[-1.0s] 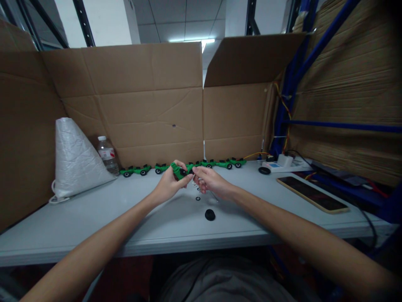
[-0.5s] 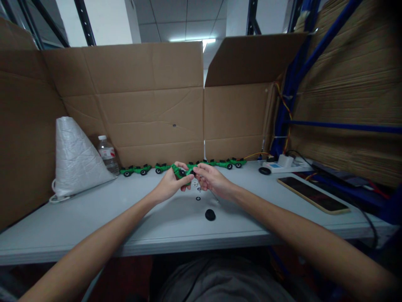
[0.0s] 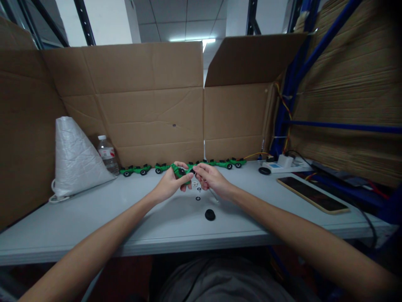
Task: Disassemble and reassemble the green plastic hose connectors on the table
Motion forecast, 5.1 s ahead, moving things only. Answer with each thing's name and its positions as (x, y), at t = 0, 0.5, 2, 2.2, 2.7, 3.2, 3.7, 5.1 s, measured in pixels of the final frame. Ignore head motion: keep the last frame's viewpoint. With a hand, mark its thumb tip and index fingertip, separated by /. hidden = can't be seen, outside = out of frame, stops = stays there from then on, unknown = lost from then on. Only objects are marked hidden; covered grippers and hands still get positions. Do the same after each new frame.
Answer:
green toy car with black wheels: (183, 172) (183, 172) (187, 175) (188, 179) (188, 170) (187, 169) (186, 172) (185, 173)
left hand: (193, 174)/(187, 169) (193, 174)/(187, 169) (196, 184)/(192, 168) (197, 187)/(195, 172) (193, 177)/(188, 171) (193, 173)/(189, 168) (195, 177)/(190, 168) (196, 177)/(190, 171)

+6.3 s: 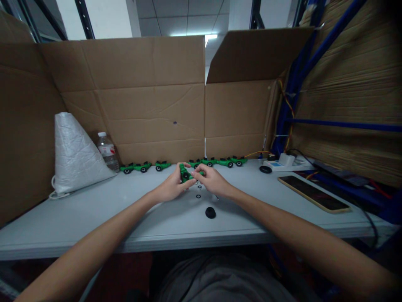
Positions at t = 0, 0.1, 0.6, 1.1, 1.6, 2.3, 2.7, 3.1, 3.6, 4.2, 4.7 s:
left hand: (196, 181)/(191, 168) (196, 181)/(192, 168) (197, 186)/(196, 171) (197, 186)/(195, 171) (197, 187)/(195, 172) (198, 188)/(196, 175) (198, 189)/(196, 176) (198, 190)/(195, 178) stops
right hand: (192, 173)/(196, 177) (192, 174)/(195, 177) (191, 177)/(195, 181) (191, 178)/(195, 181) (191, 178)/(195, 181) (191, 180)/(194, 183) (191, 181)/(194, 184) (191, 182)/(194, 186) stops

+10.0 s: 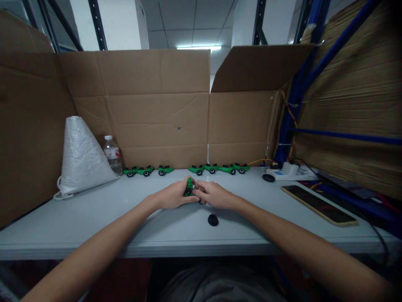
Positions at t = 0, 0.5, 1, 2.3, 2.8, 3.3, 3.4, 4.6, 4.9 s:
green toy car with black wheels: (190, 187) (190, 188) (190, 187) (190, 188) (190, 188) (190, 188) (190, 187) (188, 177) (188, 177)
left hand: (200, 200)/(197, 188) (200, 200)/(197, 188) (200, 200)/(198, 188) (200, 200)/(197, 188) (200, 200)/(197, 188) (200, 200)/(197, 187) (200, 200)/(198, 187) (196, 174)/(194, 175) (195, 174)/(194, 175)
right hand: (194, 192)/(196, 195) (194, 192)/(196, 195) (194, 192)/(195, 195) (194, 192)/(196, 195) (194, 192)/(196, 195) (194, 192)/(196, 195) (194, 192)/(196, 195) (197, 175)/(196, 178) (196, 175)/(197, 179)

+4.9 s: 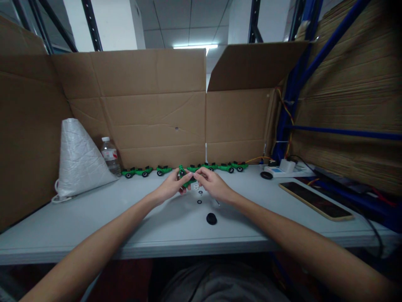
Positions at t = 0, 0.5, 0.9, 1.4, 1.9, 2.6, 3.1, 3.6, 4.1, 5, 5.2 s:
green toy car with black wheels: (186, 177) (186, 176) (186, 175) (188, 178) (187, 183) (186, 188) stops
left hand: (193, 174)/(192, 175) (193, 174)/(191, 172) (193, 174)/(189, 171) (194, 178)/(184, 167) (193, 186)/(189, 180) (192, 191)/(186, 187) (191, 193)/(186, 190) (189, 192)/(185, 190) (189, 192)/(186, 187) (190, 186)/(188, 187) (190, 185)/(188, 186)
right hand: (194, 175)/(195, 179) (196, 172)/(195, 176) (196, 174)/(194, 174) (195, 173)/(197, 177) (194, 178)/(197, 184) (194, 191)/(191, 189) (196, 194)/(193, 191) (199, 193)/(202, 188) (201, 192)/(204, 192) stops

